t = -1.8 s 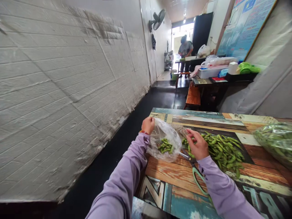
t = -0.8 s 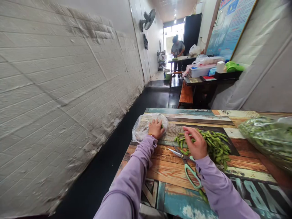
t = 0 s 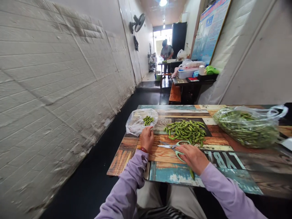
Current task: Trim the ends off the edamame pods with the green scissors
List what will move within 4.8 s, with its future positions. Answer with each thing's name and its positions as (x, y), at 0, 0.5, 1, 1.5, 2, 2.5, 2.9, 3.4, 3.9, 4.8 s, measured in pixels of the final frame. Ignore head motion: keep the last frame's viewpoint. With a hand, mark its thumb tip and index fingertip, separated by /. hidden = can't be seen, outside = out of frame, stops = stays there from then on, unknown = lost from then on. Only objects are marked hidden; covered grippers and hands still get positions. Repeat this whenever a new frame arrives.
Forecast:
green-handled scissors: (177, 147) (174, 146) (200, 127) (176, 133) (199, 126) (185, 132) (183, 137) (178, 139) (178, 139) (179, 138)
green edamame pod: (192, 173) (192, 173) (192, 173) (157, 127) (173, 130) (168, 132) (168, 131) (166, 133) (165, 135) (166, 132)
left hand: (152, 132)/(154, 128) (147, 130)/(148, 128) (187, 170)/(197, 165) (159, 128)/(160, 128) (176, 130)/(176, 130) (170, 131)/(171, 128) (169, 129)/(169, 130) (170, 128)/(170, 130) (171, 130)/(172, 133) (170, 129)/(169, 130)
right hand: (184, 155)/(176, 150) (181, 152)/(176, 144) (201, 131)/(194, 126) (176, 130)/(174, 128) (197, 124)/(196, 121) (181, 134)/(178, 127) (179, 140)/(178, 130) (176, 142)/(176, 131) (177, 142)/(175, 131) (178, 140)/(176, 131)

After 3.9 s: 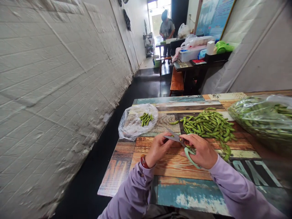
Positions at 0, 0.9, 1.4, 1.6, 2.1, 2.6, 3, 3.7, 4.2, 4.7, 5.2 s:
green-handled scissors: (183, 144) (186, 141) (184, 142) (183, 142) (183, 143) (184, 143) (184, 143) (202, 131) (197, 135) (188, 140) (189, 140)
green edamame pod: hidden hidden hidden hidden hidden hidden hidden (186, 138) (173, 132) (170, 133) (170, 135)
left hand: (176, 139)/(177, 141) (173, 137)/(173, 137) (170, 136)/(168, 134) (172, 137)/(173, 135) (175, 139)/(173, 137) (175, 140)/(174, 138) (175, 139)/(174, 139) (186, 140)/(185, 140) (179, 135)/(178, 132) (179, 135)/(179, 132) (181, 135)/(180, 134)
right hand: (183, 152)/(180, 137) (184, 148)/(182, 135) (183, 151)/(181, 136) (183, 151)/(181, 136) (183, 153)/(180, 136) (183, 153)/(180, 137) (184, 151)/(180, 138) (193, 135)/(194, 126) (190, 137)/(192, 128) (185, 146)/(184, 133) (186, 147)/(184, 135)

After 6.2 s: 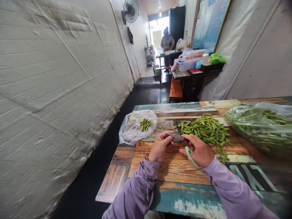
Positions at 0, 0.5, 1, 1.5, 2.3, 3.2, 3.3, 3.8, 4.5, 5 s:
green-handled scissors: (184, 142) (185, 143) (185, 142) (195, 135) (187, 142) (186, 143) (186, 143) (187, 139) (186, 143) (186, 142)
green edamame pod: (183, 151) (183, 151) (183, 151) (183, 151) (171, 137) (168, 138) (168, 138) (170, 133) (170, 136) (168, 136)
left hand: (175, 137)/(174, 133) (177, 138)/(176, 136) (177, 137)/(176, 137) (183, 144)/(185, 147) (176, 136)/(177, 136) (178, 138)/(178, 138) (177, 137)/(178, 138) (171, 133)/(168, 132) (174, 136)/(171, 134) (174, 136)/(171, 134)
right hand: (182, 149)/(182, 137) (183, 150)/(182, 137) (183, 147)/(183, 137) (189, 139)/(191, 129) (184, 149)/(182, 136) (183, 150)/(181, 139) (183, 150)/(181, 138) (184, 147)/(184, 134) (183, 148)/(182, 137) (183, 148)/(182, 137)

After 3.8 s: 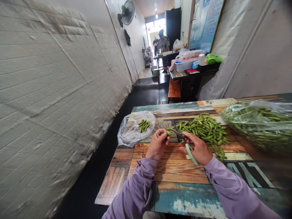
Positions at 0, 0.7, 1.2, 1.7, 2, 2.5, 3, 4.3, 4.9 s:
green-handled scissors: (185, 139) (184, 143) (183, 142) (184, 142) (185, 141) (189, 138) (204, 131) (199, 132) (194, 135)
left hand: (168, 133)/(166, 132) (172, 136)/(169, 135) (171, 136)/(168, 135) (171, 137)/(168, 135) (168, 136)/(167, 135) (148, 120)/(148, 121) (176, 131)/(175, 125) (172, 144)/(167, 143) (177, 142)/(173, 141)
right hand: (182, 147)/(181, 134) (181, 148)/(180, 137) (181, 148)/(180, 137) (181, 148)/(180, 138) (182, 145)/(181, 136) (185, 142)/(185, 133) (197, 133)/(195, 125) (193, 134)/(193, 126) unknown

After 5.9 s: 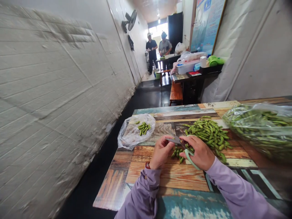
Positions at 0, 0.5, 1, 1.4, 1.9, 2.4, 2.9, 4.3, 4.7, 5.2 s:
green-handled scissors: (183, 145) (183, 145) (185, 147) (182, 147) (182, 146) (183, 145) (191, 141) (182, 146) stops
left hand: (176, 142)/(174, 140) (176, 142)/(175, 141) (178, 144)/(177, 143) (165, 138)/(163, 138) (169, 139)/(166, 140) (170, 139)/(167, 140) (172, 143)/(173, 144) (172, 142)/(172, 140) stops
right hand: (182, 152)/(180, 138) (181, 153)/(180, 140) (182, 153)/(181, 141) (178, 150)/(180, 137) (180, 150)/(179, 138) (180, 150)/(180, 139) (185, 144)/(187, 133) (179, 153)/(178, 140) stops

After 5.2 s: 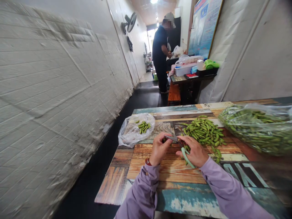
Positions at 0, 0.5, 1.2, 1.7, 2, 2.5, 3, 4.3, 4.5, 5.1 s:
green-handled scissors: (181, 144) (181, 144) (184, 142) (184, 142) (184, 142) (183, 142) (189, 138) (183, 142) stops
green edamame pod: (164, 140) (165, 140) (168, 133) (169, 135) (169, 135) (168, 135) hidden hidden hidden hidden
left hand: (173, 139)/(173, 139) (173, 139)/(173, 141) (167, 134)/(163, 135) (169, 135)/(165, 135) (170, 136)/(166, 135) (169, 136)/(165, 135) (176, 141)/(174, 141) (172, 137)/(169, 135) (174, 139)/(172, 137) (174, 140)/(173, 139)
right hand: (179, 151)/(177, 138) (179, 151)/(178, 140) (181, 145)/(182, 134) (180, 147)/(181, 135) (180, 147)/(181, 136) (181, 148)/(181, 138) (185, 141)/(186, 132) (181, 149)/(180, 136) (180, 151)/(179, 138) (181, 151)/(179, 140)

